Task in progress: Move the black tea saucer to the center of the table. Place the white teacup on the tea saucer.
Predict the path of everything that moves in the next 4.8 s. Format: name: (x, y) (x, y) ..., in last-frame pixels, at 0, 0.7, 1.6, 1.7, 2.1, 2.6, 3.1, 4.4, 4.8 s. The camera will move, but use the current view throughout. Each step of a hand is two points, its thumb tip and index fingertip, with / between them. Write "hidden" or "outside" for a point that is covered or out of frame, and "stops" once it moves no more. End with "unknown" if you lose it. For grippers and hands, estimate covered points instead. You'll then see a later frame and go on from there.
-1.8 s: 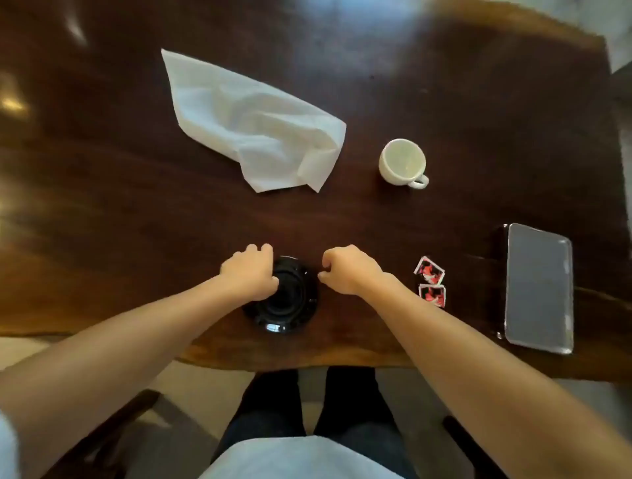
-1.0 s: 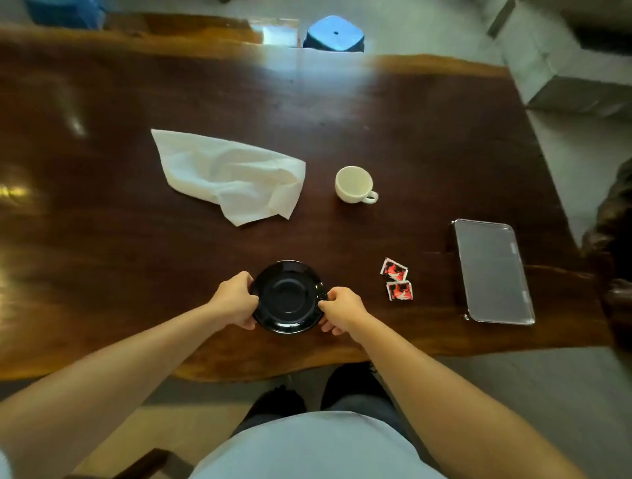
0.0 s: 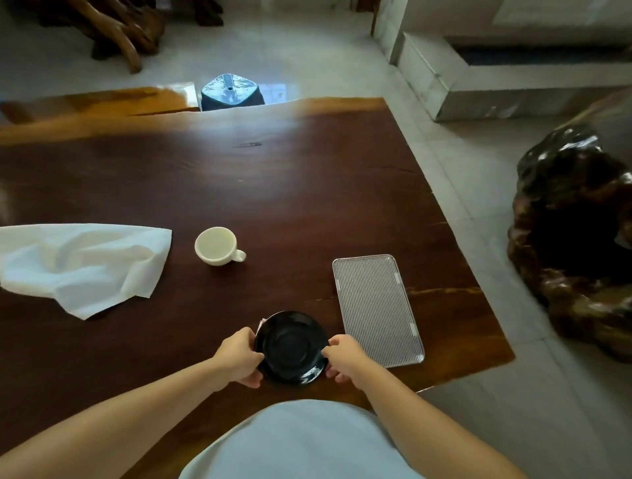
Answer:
black tea saucer: (291, 348) (311, 340) (282, 332) (295, 328) (299, 326) (305, 325) stops
left hand: (259, 354)/(259, 345) (282, 356)/(277, 340) (258, 348)/(252, 339) (273, 345)/(268, 337) (273, 341)/(264, 331) (283, 344)/(271, 331) (286, 342)/(271, 330) (237, 375)/(237, 371) (175, 366)/(177, 360)
right hand: (324, 348)/(327, 341) (335, 340)/(345, 327) (306, 323)/(314, 316) (316, 319)/(326, 312) (313, 327)/(328, 319) (318, 337)/(328, 334) (321, 337)/(332, 334) (277, 349)/(275, 352) (224, 333)/(221, 335)

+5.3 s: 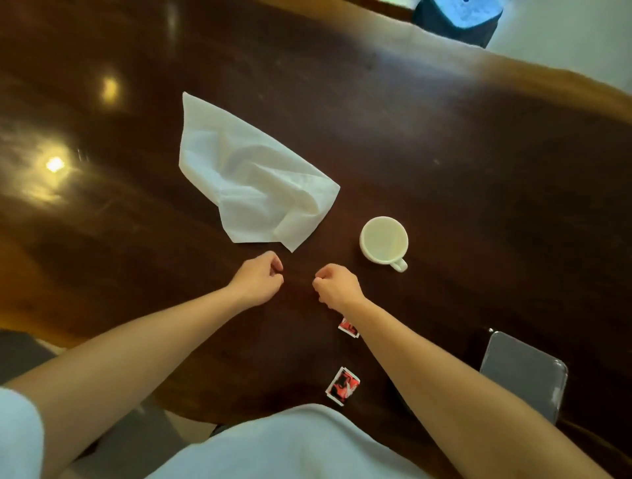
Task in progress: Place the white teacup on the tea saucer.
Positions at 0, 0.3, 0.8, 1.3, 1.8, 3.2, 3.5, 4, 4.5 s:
white teacup: (384, 241) (384, 241) (384, 241) (374, 279) (374, 348) (444, 393) (435, 384) (435, 386) (440, 390)
left hand: (277, 275)/(279, 270) (275, 255)/(277, 250) (332, 244)/(331, 239) (356, 269)/(367, 264) (371, 330)/(373, 331) (439, 380)/(428, 367) (426, 373)/(426, 365) (429, 393)/(413, 369) (435, 409)/(421, 386)
right hand: (316, 280)/(313, 279) (302, 260)/(306, 252) (341, 209)/(342, 208) (379, 251)/(382, 265) (385, 320)/(380, 334) (463, 385)/(458, 378) (454, 378)/(449, 369) (449, 391)/(449, 378) (451, 407)/(457, 398)

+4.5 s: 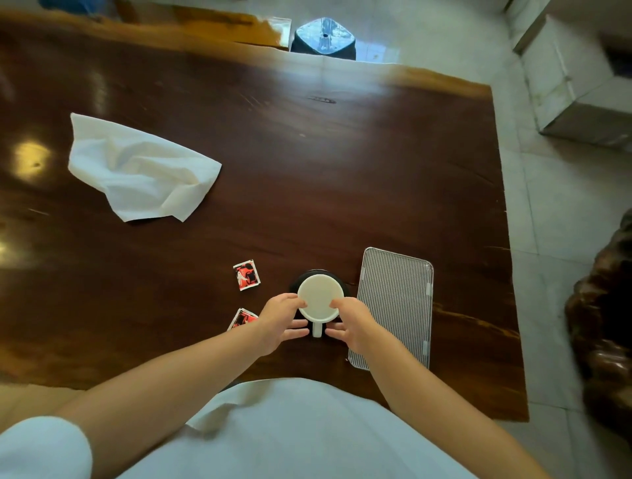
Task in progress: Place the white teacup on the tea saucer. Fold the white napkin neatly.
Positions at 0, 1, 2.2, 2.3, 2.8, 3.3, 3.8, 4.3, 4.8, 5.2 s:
white cloth napkin: (141, 170) (141, 170) (141, 170) (141, 170) (141, 170) (142, 169) (119, 173) (145, 185) (140, 99) outside
left hand: (306, 304)/(301, 296) (290, 305)/(290, 303) (120, 268)/(119, 260) (118, 261)/(119, 250) (136, 222)/(140, 205) (134, 227)/(143, 215) (143, 224)/(149, 231) (76, 129)/(79, 137) outside outside
right hand: (329, 307)/(336, 301) (334, 298)/(346, 289) (181, 251)/(186, 246) (178, 245)/(186, 238) (167, 221)/(179, 209) (184, 221)/(185, 219) (147, 225)/(148, 223) (168, 156)/(167, 165) outside/(202, 1) outside

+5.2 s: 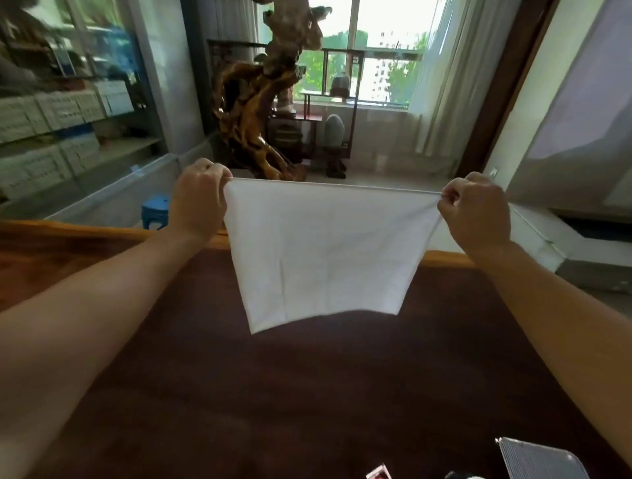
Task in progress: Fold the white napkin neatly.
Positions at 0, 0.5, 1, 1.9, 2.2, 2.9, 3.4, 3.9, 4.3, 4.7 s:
white cloth napkin: (328, 249) (317, 379) (315, 436) (325, 425) (323, 425) (324, 425) (324, 429) (319, 427) (319, 433) (319, 439)
left hand: (225, 181)/(224, 179) (219, 430)/(222, 426) (230, 408)/(227, 417) (264, 367)/(259, 374) (252, 405)/(245, 411) (247, 442)/(242, 439) (237, 446)/(233, 445) (230, 447)/(229, 444) unknown
right hand: (448, 196)/(448, 197) (416, 439)/(414, 442) (405, 420)/(402, 422) (402, 399)/(412, 397) (397, 435)/(405, 434) outside outside outside unknown

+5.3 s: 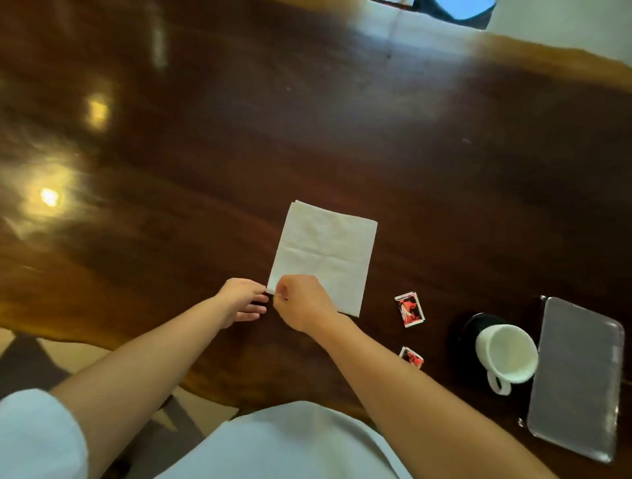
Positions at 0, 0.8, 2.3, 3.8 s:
white cloth napkin: (324, 257) (325, 257) (335, 260) (326, 274)
left hand: (265, 289)/(266, 290) (277, 267)/(273, 259) (286, 262)/(297, 258) (301, 275)/(305, 240)
right hand: (279, 294)/(278, 293) (365, 271)/(373, 253) (383, 270)/(367, 260) (345, 286)/(365, 253)

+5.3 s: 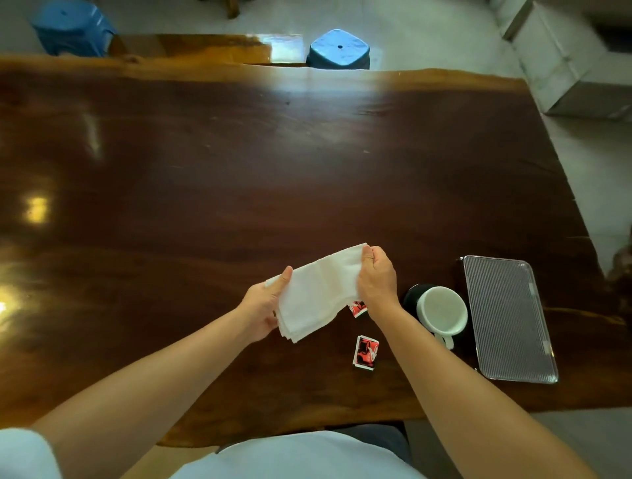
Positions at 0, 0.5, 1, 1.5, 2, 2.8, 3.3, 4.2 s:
white cloth napkin: (319, 290) (322, 275) (322, 261) (329, 277) (358, 287) (357, 303) (363, 315) (462, 284)
left hand: (294, 270)/(295, 285) (304, 249)/(301, 258) (296, 238)/(327, 259) (315, 262)/(322, 273) (347, 283)/(342, 282) (337, 263)/(341, 290) (367, 283)/(361, 293) (443, 249)/(442, 276)
right hand: (369, 245)/(357, 260) (369, 238)/(369, 248) (292, 279)/(300, 260) (353, 269)/(348, 271) (383, 268)/(377, 270) (391, 271)/(381, 288) (380, 283)/(380, 292) (482, 258)/(475, 273)

